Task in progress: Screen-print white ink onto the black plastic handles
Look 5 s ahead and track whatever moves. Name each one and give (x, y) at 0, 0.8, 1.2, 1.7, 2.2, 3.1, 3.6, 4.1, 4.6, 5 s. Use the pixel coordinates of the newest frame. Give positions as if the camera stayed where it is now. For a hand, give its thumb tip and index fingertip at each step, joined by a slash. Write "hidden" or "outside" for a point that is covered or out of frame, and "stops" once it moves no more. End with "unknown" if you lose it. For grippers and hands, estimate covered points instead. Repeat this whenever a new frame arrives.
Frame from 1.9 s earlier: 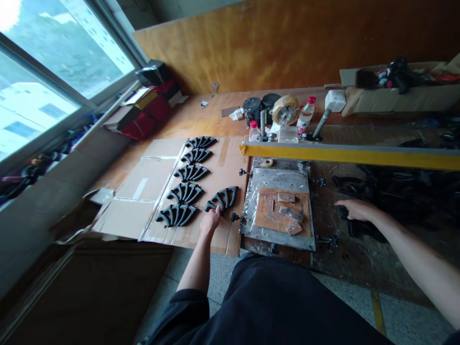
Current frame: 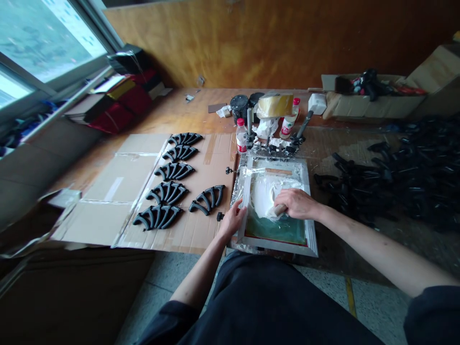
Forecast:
aluminium screen-printing frame with yellow edge: (277, 204) (297, 190) (299, 153) stops
ink-covered squeegee: (277, 208) (275, 137) stops
fan-shaped bunch of black handles: (208, 199) (208, 199) (208, 199) (208, 199) (204, 197) (193, 169) (210, 138) stops
black plastic handle: hidden hidden (270, 201) (198, 215) hidden hidden hidden hidden hidden hidden
black plastic handle: hidden hidden hidden hidden hidden hidden hidden hidden (340, 202) (296, 196)
left hand: (245, 207)/(243, 200) (232, 169)/(245, 172) (250, 178)/(258, 180) (202, 214)/(209, 218) (197, 208)/(198, 215) (205, 178)/(201, 174) (218, 145)/(215, 145) (218, 160)/(213, 151) (213, 194)/(210, 192) (215, 194)/(212, 191)
right hand: (281, 207)/(275, 212) (322, 151)/(315, 153) (276, 204)/(279, 204) (216, 214)/(216, 211) (214, 203)/(218, 196) (217, 204)/(217, 198) (218, 211)/(220, 200) unknown

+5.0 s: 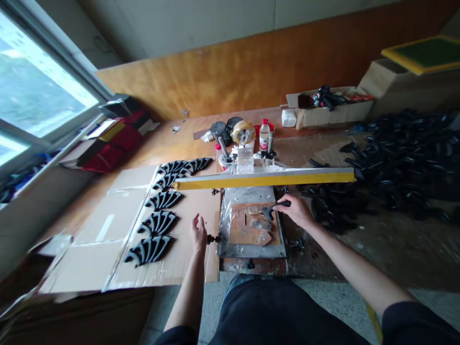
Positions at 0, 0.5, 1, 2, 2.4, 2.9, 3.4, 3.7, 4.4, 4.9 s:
aluminium screen-printing frame with yellow edge: (260, 175) (268, 177) (258, 220) (258, 217) (268, 200) (274, 178) (274, 178) (279, 173) (259, 218) (259, 217)
ink-covered squeegee: (245, 160) (245, 160) (245, 160) (243, 218) (239, 164) (239, 164) (239, 164) (239, 164) (239, 164) (239, 231)
black plastic handle: (275, 208) (249, 216) hidden hidden hidden (242, 220) (207, 215) (207, 216) stops
left hand: (201, 218)/(200, 215) (200, 181)/(207, 180) (222, 210)/(226, 205) (231, 218)/(228, 210) (201, 185)/(220, 185) (243, 219)/(251, 226) (214, 216)/(209, 222) (210, 186)/(216, 192) (227, 227)/(226, 219) (230, 229)/(229, 220)
right hand: (275, 208)/(277, 204) (248, 223)/(244, 211) unknown

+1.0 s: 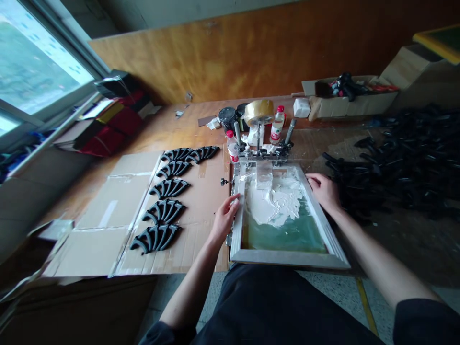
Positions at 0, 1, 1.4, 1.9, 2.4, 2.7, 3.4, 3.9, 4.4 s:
aluminium screen-printing frame with yellow edge: (280, 213) (273, 210) (293, 192) (295, 169) (295, 169) (302, 164) (274, 211) stops
ink-covered squeegee: (264, 175) (269, 210) (271, 150) (271, 150) (271, 150) (271, 150) (271, 150) (266, 225) (264, 197)
black plastic handle: hidden hidden hidden (257, 212) (217, 205) (217, 206) stops
left hand: (239, 201)/(240, 196) (244, 209)/(240, 201) (220, 173)/(238, 174) (260, 211)/(266, 219) (223, 206)/(218, 212) (226, 175)/(230, 182) (242, 219)/(239, 210) (243, 221)/(240, 212) (243, 219)/(238, 207)

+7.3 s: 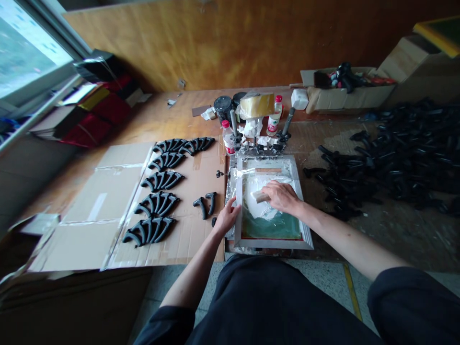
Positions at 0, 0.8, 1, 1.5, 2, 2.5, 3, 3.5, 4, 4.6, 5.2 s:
aluminium screen-printing frame with yellow edge: (272, 201) (272, 202) (281, 197) (299, 151) (299, 151) (299, 151) (275, 203) (270, 200) (271, 201) (298, 150) (298, 153)
ink-covered squeegee: (262, 196) (261, 173) (264, 135) (264, 135) (264, 135) (264, 135) (264, 135) (261, 207) (264, 209) (260, 135) (260, 135)
black plastic handle: hidden hidden hidden (259, 199) (189, 213) (196, 209) stops
black plastic handle: hidden hidden hidden hidden (324, 212) (258, 201) hidden hidden hidden (265, 201) (210, 213)
left hand: (240, 206)/(236, 199) (239, 204)/(233, 194) (223, 185)/(236, 188) (257, 199)/(265, 206) (198, 209)/(200, 219) (211, 166)/(220, 173) (235, 202)/(235, 193) (240, 206)/(236, 199) (240, 206)/(236, 199) (217, 154)/(232, 153) (213, 203)/(218, 212)
right hand: (267, 198)/(265, 199) (262, 179)/(256, 164) (297, 145)/(295, 140) (265, 204)/(267, 205) (330, 214)/(320, 206) (258, 204)/(252, 200) (297, 176)/(296, 170) (268, 206)/(263, 208) (266, 210)/(259, 209) (285, 180)/(288, 180) (300, 169)/(295, 168)

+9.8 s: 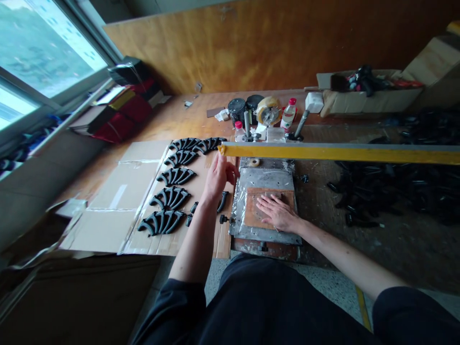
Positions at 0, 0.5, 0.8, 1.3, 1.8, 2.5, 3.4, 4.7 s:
aluminium screen-printing frame with yellow edge: (309, 150) (283, 205) (279, 203) (279, 204) (296, 198) (304, 148) stops
ink-covered squeegee: (276, 135) (276, 135) (271, 190) (269, 213) (277, 141) stops
black plastic handle: (224, 200) (224, 200) (224, 200) (224, 200) (224, 200) (224, 200) (221, 195) (221, 157)
black plastic handle: (215, 201) (215, 201) (215, 201) (215, 201) (215, 201) (215, 201) (212, 197) (214, 157)
black plastic handle: (207, 205) (207, 205) (207, 205) (207, 205) (207, 205) (207, 205) (204, 201) (206, 158)
black plastic handle: (195, 206) (195, 206) (195, 206) (195, 206) (195, 206) (195, 206) (195, 207) (199, 160)
black plastic handle: hidden hidden hidden hidden hidden (235, 212) (195, 237) (195, 237)
left hand: (224, 154)/(237, 157) (247, 206)/(242, 195) (248, 208)/(244, 198) (248, 208)/(244, 200) (230, 177)/(247, 183) (245, 210)/(254, 219) (216, 210)/(211, 203) (213, 174)/(212, 169)
right hand: (262, 219)/(255, 208) (301, 171)/(305, 158) (270, 195)/(268, 194) (277, 213)/(270, 215) (316, 146)/(314, 144) (251, 215)/(253, 216) (210, 207)/(213, 206) (210, 212)/(215, 204)

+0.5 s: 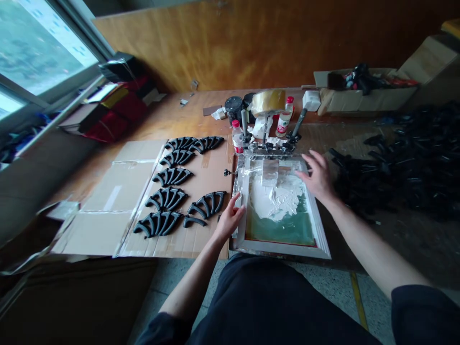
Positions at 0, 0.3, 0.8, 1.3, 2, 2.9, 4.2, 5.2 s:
aluminium screen-printing frame with yellow edge: (280, 204) (277, 202) (277, 203) (294, 197) (301, 147) stops
ink-covered squeegee: (270, 172) (268, 190) (267, 213) (275, 140) stops
black plastic handle: (221, 200) (221, 200) (221, 200) (221, 200) (221, 200) (219, 195) (218, 156) (218, 156)
black plastic handle: (213, 202) (213, 202) (213, 202) (213, 202) (213, 202) (210, 198) (210, 157) (210, 157)
black plastic handle: (206, 205) (206, 205) (206, 205) (206, 205) (206, 205) (201, 201) (203, 158) (203, 158)
black plastic handle: (197, 210) (197, 210) (197, 210) (197, 210) (197, 210) (192, 207) (195, 160) (195, 160)
black plastic handle: hidden hidden hidden hidden (233, 213) (193, 238) (193, 238) (202, 221)
left hand: (244, 207)/(240, 195) (246, 208)/(242, 198) (246, 208)/(242, 200) (227, 177)/(244, 183) (243, 210)/(252, 219) (213, 211)/(208, 203) (210, 174)/(209, 169) (212, 224)/(212, 226)
right hand: (299, 170)/(303, 157) (268, 194)/(266, 194) (275, 213)/(268, 215) (313, 145)/(312, 143) (249, 215)/(251, 216) (207, 207)/(211, 207) (207, 212)/(212, 205) unknown

